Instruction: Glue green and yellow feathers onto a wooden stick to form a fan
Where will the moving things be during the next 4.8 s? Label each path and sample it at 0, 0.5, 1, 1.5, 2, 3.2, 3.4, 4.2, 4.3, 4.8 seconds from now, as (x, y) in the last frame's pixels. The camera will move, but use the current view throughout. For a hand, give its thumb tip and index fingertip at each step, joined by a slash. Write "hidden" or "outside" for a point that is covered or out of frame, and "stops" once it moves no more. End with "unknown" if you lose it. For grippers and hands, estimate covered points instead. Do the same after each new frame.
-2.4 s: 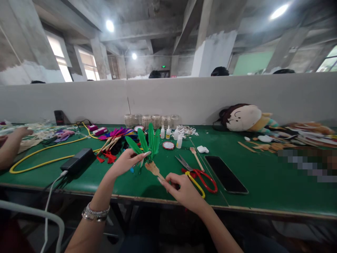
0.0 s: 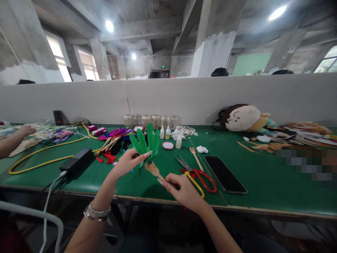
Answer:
wooden-handled green feather fan: (153, 168) (153, 167) (153, 168) (152, 168) (153, 167) (152, 168) (152, 167) (163, 155) stops
green feather: (136, 145) (135, 144) (136, 144) (135, 144) (136, 142) (134, 143) (135, 143) (155, 133) stops
left hand: (149, 154)/(145, 161) (148, 153)/(145, 160) (148, 153)/(145, 160) (149, 154)/(147, 158) (147, 152)/(144, 159) (146, 150)/(141, 153) (143, 145)/(146, 149) (143, 167)/(137, 169) (143, 167)/(139, 170) (137, 166)/(135, 170)
right hand: (162, 182)/(170, 191) (162, 181)/(170, 191) (162, 181)/(171, 191) (162, 182)/(171, 191) (162, 181)/(170, 190) (162, 182)/(170, 190) (163, 181)/(170, 190) (167, 169)/(172, 178) stops

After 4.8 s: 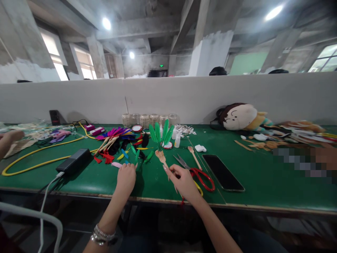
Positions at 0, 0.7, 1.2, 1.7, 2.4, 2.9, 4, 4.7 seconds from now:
wooden-handled green feather fan: (160, 155) (160, 155) (161, 155) (161, 155) (162, 153) (156, 158) (151, 157) (146, 159)
green feather: (153, 134) (152, 134) (153, 133) (153, 133) (155, 131) (144, 136) (141, 133) (139, 134)
green feather: (149, 156) (149, 156) (149, 156) (149, 156) (153, 158) hidden hidden (179, 162)
green feather: (137, 157) (149, 161) (150, 167) stops
left hand: (136, 166)/(134, 170) (138, 169)/(137, 173) (139, 170)/(138, 175) (152, 160)/(149, 151) (150, 159)/(153, 159) (153, 165)/(157, 166) (157, 164)/(159, 164) (154, 169)/(156, 172)
right hand: (165, 169)/(170, 178) (165, 169)/(170, 178) (166, 169)/(171, 177) (166, 169)/(171, 178) (167, 167)/(171, 175) (164, 170)/(167, 176) (160, 175)/(165, 182) (183, 164)/(186, 160)

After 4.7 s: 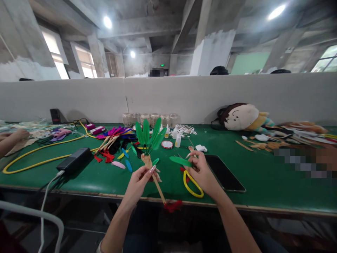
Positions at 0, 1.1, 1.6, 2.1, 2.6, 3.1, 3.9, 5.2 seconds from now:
wooden-handled green feather fan: (147, 159) (158, 169) (159, 169) (160, 170) stops
green feather: (140, 134) (157, 145) (162, 145) (163, 146) (163, 146) (164, 147) stops
green feather: (181, 162) (194, 168) (195, 168) (195, 168) (194, 167) (194, 167) (195, 167) (195, 170)
left hand: (155, 168)/(157, 172) (164, 178)/(164, 185) (164, 179)/(164, 187) (164, 179)/(165, 188) (164, 180)/(164, 189) (164, 180)/(164, 188) (164, 180)/(164, 189) (164, 182)/(165, 191)
right hand: (184, 164)/(187, 160) (175, 164)/(176, 175) (176, 165)/(179, 176) (175, 165)/(180, 176) (175, 165)/(181, 177) (176, 164)/(182, 178) (175, 166)/(179, 177) (169, 170)/(169, 175)

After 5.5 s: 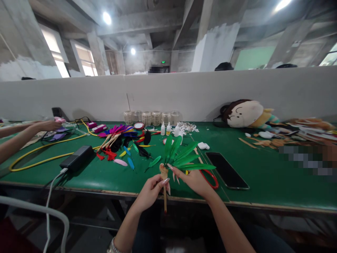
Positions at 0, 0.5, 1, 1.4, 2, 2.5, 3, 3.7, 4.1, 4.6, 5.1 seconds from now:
wooden-handled green feather fan: (164, 169) (164, 170) (164, 170) (164, 170) (166, 170) (165, 170) (165, 170) (160, 167) (156, 166) (153, 163) (155, 166)
green feather: (168, 145) (168, 146) (169, 146) (169, 146) (172, 146) (172, 145) (172, 145) (160, 142) (149, 140) hidden hidden
green feather: (199, 167) (199, 167) (199, 168) (200, 169) (203, 171) (202, 169) (202, 169) (188, 156) (180, 154) (153, 162) (127, 171)
left hand: (167, 179)/(168, 188) (167, 179)/(168, 188) (167, 180)/(168, 189) (167, 180)/(167, 189) (169, 181)/(169, 190) (169, 180)/(169, 189) (168, 180)/(169, 189) (164, 177)/(167, 182) (162, 175)/(165, 180) (163, 177)/(167, 171) (164, 179)/(171, 182)
right hand: (172, 167)/(172, 173) (173, 166)/(176, 177) (173, 167)/(178, 179) (173, 167)/(178, 180) (171, 167)/(169, 166) (167, 162)/(165, 159) (166, 163)/(166, 160) (164, 167)/(164, 162) (167, 185)/(163, 176) (163, 194)/(167, 194) (164, 194)/(170, 191)

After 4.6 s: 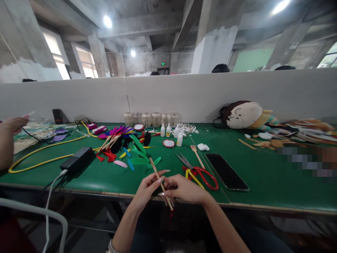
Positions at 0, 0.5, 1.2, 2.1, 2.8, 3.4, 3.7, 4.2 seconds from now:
wooden-handled green feather fan: (153, 164) (154, 167) (155, 166) (161, 160) (165, 151) (165, 152) (162, 154) (158, 160)
green feather: hidden hidden hidden hidden (165, 126) (165, 126) (161, 128) (153, 132)
green feather: (153, 163) (127, 172) (127, 172) hidden (193, 138) (194, 137) (190, 139) (182, 141)
green feather: (156, 162) (156, 162) (156, 162) (156, 162) (155, 162) (150, 155) (132, 147) (140, 136)
left hand: (163, 179)/(166, 172) (163, 180)/(170, 183) (165, 181)/(169, 174) (159, 174)/(164, 171) (155, 168)/(153, 165) (151, 163)/(150, 170) (140, 146)/(139, 151) (157, 139)/(144, 139)
right hand: (163, 196)/(167, 196) (164, 196)/(170, 192) (165, 195)/(166, 192) (163, 187)/(162, 190) (167, 177)/(167, 182) (167, 178)/(168, 183) (167, 180)/(166, 186) (165, 188)/(163, 192)

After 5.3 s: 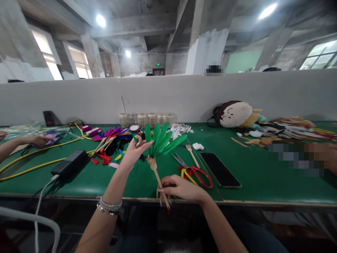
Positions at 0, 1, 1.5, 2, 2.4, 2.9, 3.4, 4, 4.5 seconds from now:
green feather: (136, 139) (129, 155) (121, 140) (134, 139) (134, 139) (134, 137) (135, 136) stops
left hand: (151, 142)/(140, 143) (135, 154)/(138, 158) (129, 145)/(124, 158) (143, 146)/(138, 153) (142, 145)/(137, 153) (140, 141)/(141, 143) (142, 141)/(140, 146) (142, 142)/(136, 148) (146, 149)/(141, 155)

